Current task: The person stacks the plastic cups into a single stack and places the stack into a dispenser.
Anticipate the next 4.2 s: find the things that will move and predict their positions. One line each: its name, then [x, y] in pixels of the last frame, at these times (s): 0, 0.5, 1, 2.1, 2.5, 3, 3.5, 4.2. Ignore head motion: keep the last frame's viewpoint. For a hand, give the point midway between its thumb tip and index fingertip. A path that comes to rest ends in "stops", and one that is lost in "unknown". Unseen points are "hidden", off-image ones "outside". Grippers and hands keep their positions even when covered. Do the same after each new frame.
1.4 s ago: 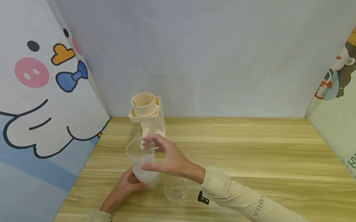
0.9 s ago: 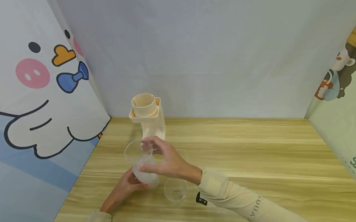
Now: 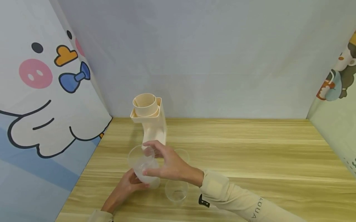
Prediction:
clear plastic cup: [144, 161] [144, 162] [145, 165] [145, 167] stops
right hand: [143, 155] [143, 155] [144, 157] [145, 161] [145, 161] [147, 163] [148, 162] [153, 166]

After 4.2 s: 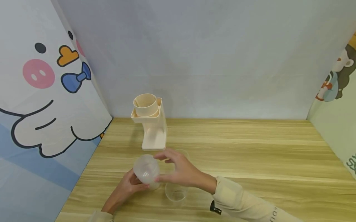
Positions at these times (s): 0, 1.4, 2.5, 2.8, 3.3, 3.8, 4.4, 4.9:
clear plastic cup: [176, 191] [176, 191] [176, 191] [176, 191] [178, 188] [178, 186] [179, 184] [180, 182]
right hand: [154, 165] [166, 176] [172, 183] [173, 182] [175, 186] [175, 184] [176, 181] [177, 179]

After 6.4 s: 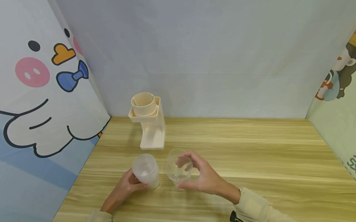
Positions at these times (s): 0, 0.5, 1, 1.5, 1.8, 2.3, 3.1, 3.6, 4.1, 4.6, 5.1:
clear plastic cup: [179, 170] [180, 166] [179, 164] [175, 162] [173, 161] [169, 159] [163, 157] [158, 156] [154, 154] [150, 154] [146, 154]
right hand: [176, 167] [176, 162] [175, 160] [172, 157] [170, 157] [167, 156] [161, 154] [156, 152] [153, 151] [150, 150] [145, 150]

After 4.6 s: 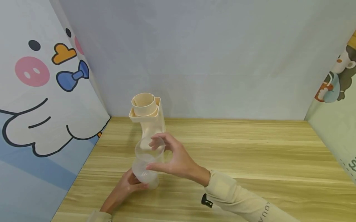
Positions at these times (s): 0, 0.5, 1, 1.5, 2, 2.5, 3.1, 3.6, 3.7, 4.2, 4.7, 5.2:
clear plastic cup: [150, 154] [146, 154] [143, 154] [141, 156] [142, 158] [142, 160] [143, 163] [143, 165] [144, 166] [143, 167] stops
right hand: [150, 150] [145, 150] [142, 150] [140, 151] [139, 152] [140, 154] [140, 157] [140, 159] stops

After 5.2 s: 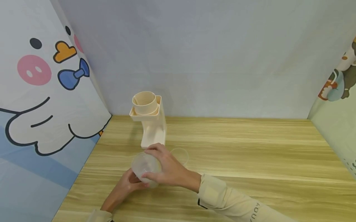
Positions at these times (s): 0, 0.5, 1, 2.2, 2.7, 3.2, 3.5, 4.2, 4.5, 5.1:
right hand: [143, 160] [144, 161] [145, 160] [165, 152] [174, 152] [177, 156] [176, 156] [176, 155] [177, 152] [176, 151]

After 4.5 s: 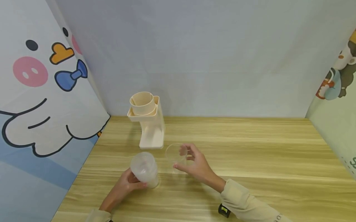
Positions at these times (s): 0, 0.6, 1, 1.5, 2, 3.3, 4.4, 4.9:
clear plastic cup: [176, 157] [176, 155] [176, 154] [174, 153] [170, 152] [160, 150] [147, 148] [144, 148]
right hand: [175, 153] [174, 151] [174, 151] [173, 150] [169, 148] [160, 145] [148, 143] [146, 142]

